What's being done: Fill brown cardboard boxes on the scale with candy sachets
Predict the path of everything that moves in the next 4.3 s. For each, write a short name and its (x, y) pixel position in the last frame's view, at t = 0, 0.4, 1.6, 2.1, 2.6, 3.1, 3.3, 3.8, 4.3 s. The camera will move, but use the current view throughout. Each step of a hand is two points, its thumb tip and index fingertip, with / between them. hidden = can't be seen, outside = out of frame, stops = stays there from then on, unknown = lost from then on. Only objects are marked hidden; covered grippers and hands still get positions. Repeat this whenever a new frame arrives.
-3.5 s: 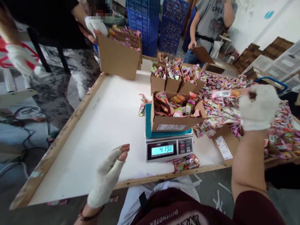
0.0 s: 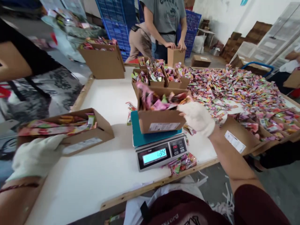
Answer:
brown cardboard box of sachets: (68, 133) (58, 139) stops
brown cardboard box of sachets: (162, 111) (155, 117) (160, 116) stops
left hand: (66, 139)/(67, 137) (96, 155)/(76, 144) (126, 177)/(122, 171) (125, 177)/(122, 171) (115, 153)/(112, 146) (129, 128)/(127, 116) (144, 122)/(142, 109) (141, 123)/(140, 112) (153, 118)/(154, 108)
right hand: (182, 112)/(176, 112) (172, 113)/(166, 106) (217, 79)/(214, 74) unknown

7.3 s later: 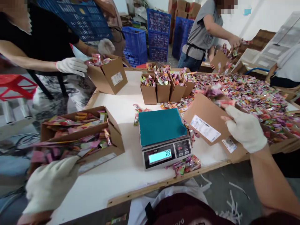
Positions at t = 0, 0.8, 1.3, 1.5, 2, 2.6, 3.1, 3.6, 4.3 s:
brown cardboard box of sachets: (77, 152) (87, 129) stops
brown cardboard box of sachets: (209, 119) (164, 117) stops
orange-red candy sachet: hidden (160, 106) (160, 106) (161, 113) (205, 89) hidden hidden hidden hidden
green candy sachet: hidden hidden hidden hidden (162, 111) (151, 102) (195, 80) hidden hidden
left hand: (76, 162)/(75, 162) (123, 176)/(119, 168) (129, 178)/(126, 173) (128, 179)/(126, 173) (130, 178)/(127, 173) (127, 180)/(126, 173) (129, 179)/(127, 175) (127, 142)/(126, 132) (152, 127)/(153, 118)
right hand: (225, 116)/(222, 106) (195, 106)/(198, 91) (165, 109)/(162, 100) (170, 111)/(163, 112) (213, 91)/(219, 72) (155, 105)/(147, 101) (199, 84)/(197, 80) (147, 99)/(152, 90) (204, 95)/(205, 85)

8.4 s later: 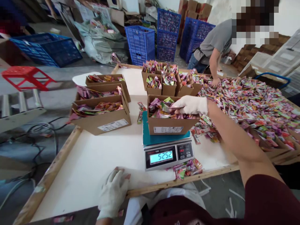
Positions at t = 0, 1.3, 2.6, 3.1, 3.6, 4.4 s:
brown cardboard box of sachets: (171, 117) (172, 116) hidden (107, 127) (117, 130) (117, 130)
brown cardboard box of sachets: (232, 145) (232, 145) (236, 151) (235, 152) (195, 104) (169, 117)
pink and white candy sachet: hidden (211, 110) (230, 128) (229, 143) (207, 119) hidden
left hand: (124, 177)/(124, 172) (164, 122)/(165, 121) unknown

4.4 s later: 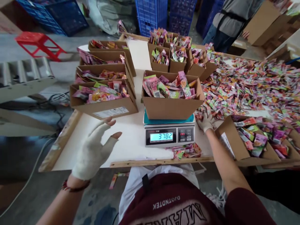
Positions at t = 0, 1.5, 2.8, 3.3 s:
purple-pink candy sachet: hidden hidden (205, 80) (194, 75)
left hand: (120, 132)/(116, 122) (124, 119)/(106, 100) (170, 95)/(171, 73) (184, 83)/(196, 62)
right hand: (200, 118)/(204, 114) (220, 94)/(221, 85) (208, 86)/(203, 83) (202, 79)/(195, 80)

